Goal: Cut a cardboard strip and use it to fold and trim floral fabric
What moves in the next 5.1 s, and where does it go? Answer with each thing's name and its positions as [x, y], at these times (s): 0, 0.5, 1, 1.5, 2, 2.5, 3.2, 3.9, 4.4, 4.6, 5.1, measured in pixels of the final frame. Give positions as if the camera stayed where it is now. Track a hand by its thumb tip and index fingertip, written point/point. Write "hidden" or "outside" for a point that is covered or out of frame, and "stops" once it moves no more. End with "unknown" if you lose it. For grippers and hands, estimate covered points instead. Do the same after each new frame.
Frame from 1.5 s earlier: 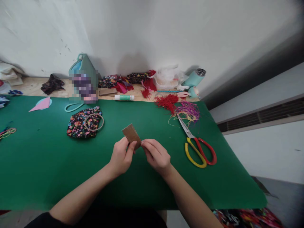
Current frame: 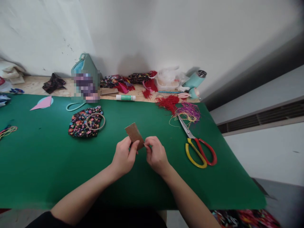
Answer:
brown cardboard strip: [135, 136] [132, 135] [132, 135] [135, 135] [123, 127] [131, 133] [132, 135] stops
left hand: [137, 141]/[137, 148] [136, 138]/[137, 145] [136, 139]/[137, 146] [138, 142]/[138, 148] [127, 129]/[127, 134] [135, 136]/[135, 142] [136, 139]/[136, 146] stops

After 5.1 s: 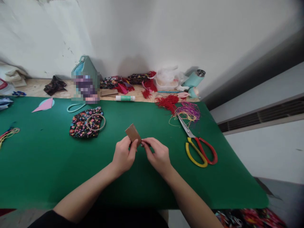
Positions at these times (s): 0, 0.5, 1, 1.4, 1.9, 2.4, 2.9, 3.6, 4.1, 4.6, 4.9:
brown cardboard strip: [133, 136] [133, 135] [131, 134] [131, 134] [135, 142] [139, 161] [143, 150] [145, 143] [143, 141] [145, 143] [145, 142]
left hand: [136, 141]/[136, 148] [137, 140]/[136, 147] [136, 138]/[136, 144] [137, 136]/[136, 142] [144, 144]/[146, 142] [142, 146]/[148, 147] [149, 149]/[151, 152] [147, 146]/[150, 134] [146, 146]/[147, 131] [148, 146]/[150, 134] [147, 147]/[149, 133]
right hand: [144, 143]/[141, 142] [146, 142]/[142, 143] [147, 144]/[143, 143] [147, 143]/[144, 143] [152, 141]/[151, 137] [149, 143]/[146, 143] [150, 142]/[148, 141] stops

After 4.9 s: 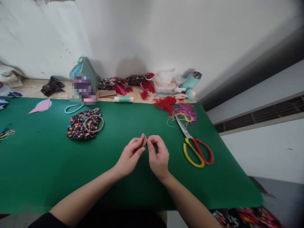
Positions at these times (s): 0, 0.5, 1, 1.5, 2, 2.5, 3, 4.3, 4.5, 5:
brown cardboard strip: [143, 143] [145, 144] [139, 146] [143, 143] [144, 142] [143, 142] [144, 143] [137, 146] stops
left hand: [145, 148]/[147, 134] [146, 148]/[150, 136] [141, 140]/[147, 140] [144, 145]/[148, 136] [144, 146]/[148, 135] [143, 147]/[147, 135] [144, 146]/[149, 136] [139, 137]/[145, 140] stops
right hand: [149, 142]/[147, 143] [150, 142]/[149, 143] [146, 144]/[145, 143] [148, 141]/[147, 140] [148, 140]/[147, 142] [149, 141]/[146, 142] [149, 141]/[147, 144] [148, 138]/[150, 138] [149, 139]/[150, 139] [149, 139]/[152, 140]

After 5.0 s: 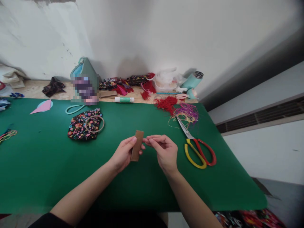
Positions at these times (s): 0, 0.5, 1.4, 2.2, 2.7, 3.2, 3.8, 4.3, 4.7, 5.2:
brown cardboard strip: [137, 146] [136, 146] [137, 146] [136, 146] [136, 145] [136, 146] [138, 136] [137, 137] [133, 139] [129, 139]
left hand: [138, 136]/[144, 139] [136, 136]/[143, 136] [137, 136]/[143, 136] [136, 135]/[143, 136] [136, 135]/[142, 136] [137, 136]/[141, 140] [133, 141]/[143, 138] [135, 137]/[131, 126] [129, 130]/[135, 129] [129, 129]/[130, 125]
right hand: [150, 140]/[153, 141] [152, 139]/[159, 139] [155, 137]/[160, 132] [188, 125]/[191, 124] [246, 147]/[243, 147] [247, 146]/[261, 143] [158, 133]/[153, 135] [137, 147]/[135, 148] [133, 152]/[136, 147] [134, 153]/[134, 146]

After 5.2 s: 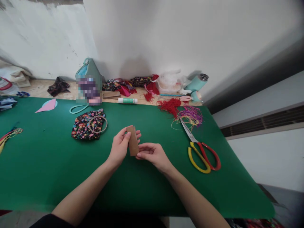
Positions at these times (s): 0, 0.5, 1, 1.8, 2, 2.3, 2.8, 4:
brown cardboard strip: [133, 141] [138, 134] [145, 132] [147, 133] [147, 133] [148, 133] [146, 134] [144, 130]
pale bangle ring: [98, 124] [98, 124] [97, 122] [117, 120] [116, 116] [116, 110] stops
black floral fabric piece: [87, 126] [87, 126] [87, 126] [87, 126] [87, 126] [87, 126] [91, 123] [131, 139]
left hand: [133, 131]/[133, 127] [143, 140]/[142, 138] [111, 130]/[111, 125] [117, 126]/[119, 127] [116, 122]/[119, 122] [111, 117]/[114, 111] [90, 124]/[91, 122] [132, 131]/[132, 129]
right hand: [137, 155]/[137, 148] [139, 151]/[141, 146] [146, 142]/[147, 134] [147, 142]/[147, 142] [147, 142]/[146, 143] [148, 142]/[146, 143] [149, 144]/[146, 144] [140, 144]/[145, 129]

